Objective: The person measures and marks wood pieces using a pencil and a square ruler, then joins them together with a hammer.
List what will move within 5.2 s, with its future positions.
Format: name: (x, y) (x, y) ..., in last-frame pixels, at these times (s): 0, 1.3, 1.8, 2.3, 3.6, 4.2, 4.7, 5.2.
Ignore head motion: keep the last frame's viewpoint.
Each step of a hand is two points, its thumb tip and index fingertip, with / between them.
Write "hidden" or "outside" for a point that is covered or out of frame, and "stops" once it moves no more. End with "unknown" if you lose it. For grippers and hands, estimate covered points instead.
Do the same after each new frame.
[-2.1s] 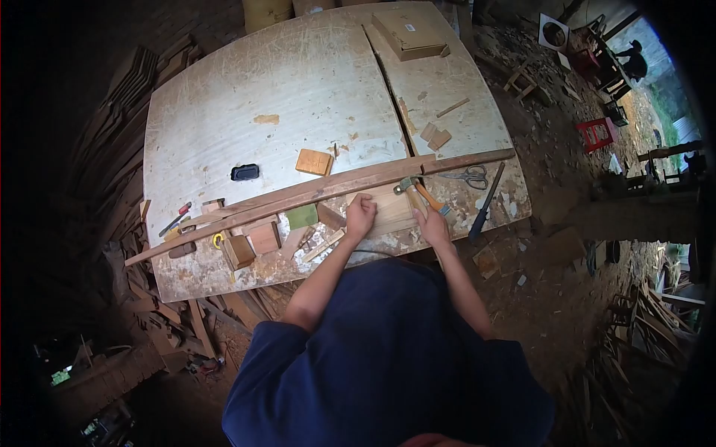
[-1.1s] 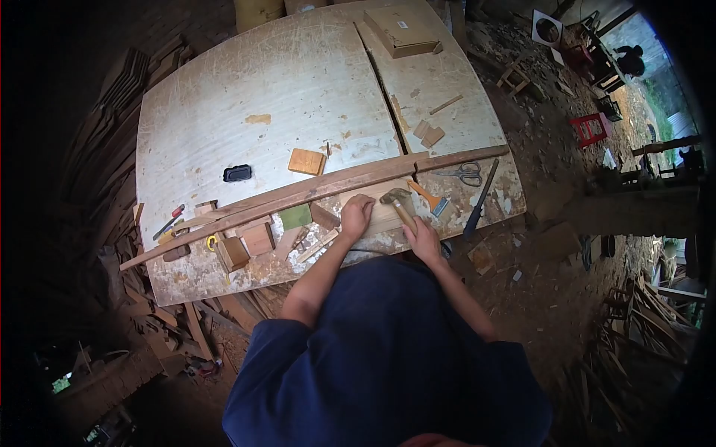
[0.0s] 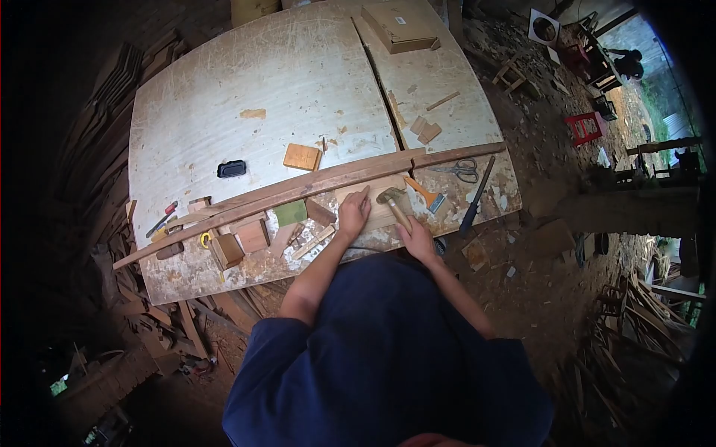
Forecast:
left hand: (368, 202)/(369, 188) (365, 202)/(362, 183) (366, 202)/(361, 183) (365, 203)/(360, 183) (372, 213)/(350, 187) stops

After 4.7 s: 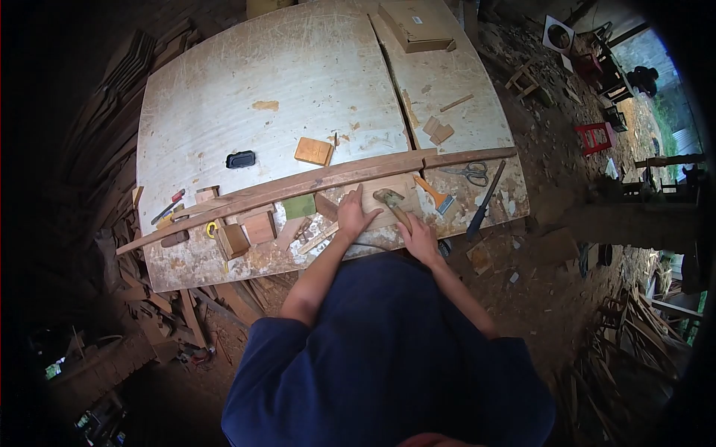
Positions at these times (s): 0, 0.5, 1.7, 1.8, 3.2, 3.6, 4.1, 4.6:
left hand: (382, 211)/(360, 186) (381, 210)/(361, 185) (365, 196)/(366, 196) (367, 200)/(367, 198) (372, 199)/(372, 198) (371, 198)/(372, 193) (372, 200)/(370, 183) (371, 199)/(370, 183)

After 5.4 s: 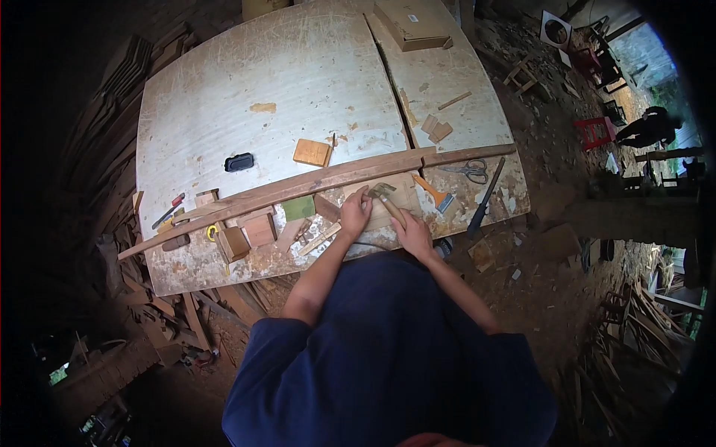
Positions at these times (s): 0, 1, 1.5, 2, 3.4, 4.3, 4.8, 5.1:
claw hammer with wooden handle: (392, 206) (392, 208) (391, 208) (403, 206) (391, 211) (407, 201) stops
left hand: (370, 200)/(367, 185) (369, 201)/(366, 186) (368, 202)/(365, 186) (375, 212)/(361, 189) (374, 219)/(356, 192) (376, 196)/(365, 196) (377, 202)/(364, 199) (375, 221)/(358, 209)
right hand: (395, 220)/(399, 212) (396, 222)/(400, 216) (395, 222)/(399, 215) (402, 219)/(409, 208) (395, 224)/(400, 215) (406, 214)/(411, 209) (408, 216)/(414, 211) (411, 213)/(417, 205)

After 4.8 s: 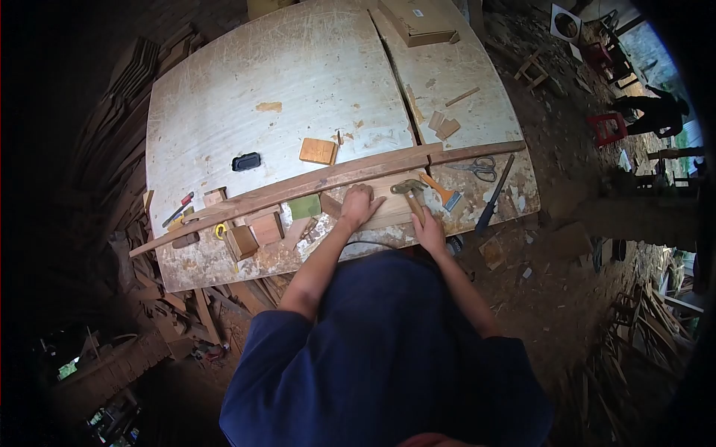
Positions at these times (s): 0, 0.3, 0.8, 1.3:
claw hammer with wooden handle: (415, 202) (412, 199) (399, 195) (376, 192)
left hand: (382, 201)/(370, 197) (380, 220)/(363, 208) stops
right hand: (414, 215)/(420, 210) (416, 213)/(422, 204) (402, 210)/(408, 205) (390, 203)/(391, 199)

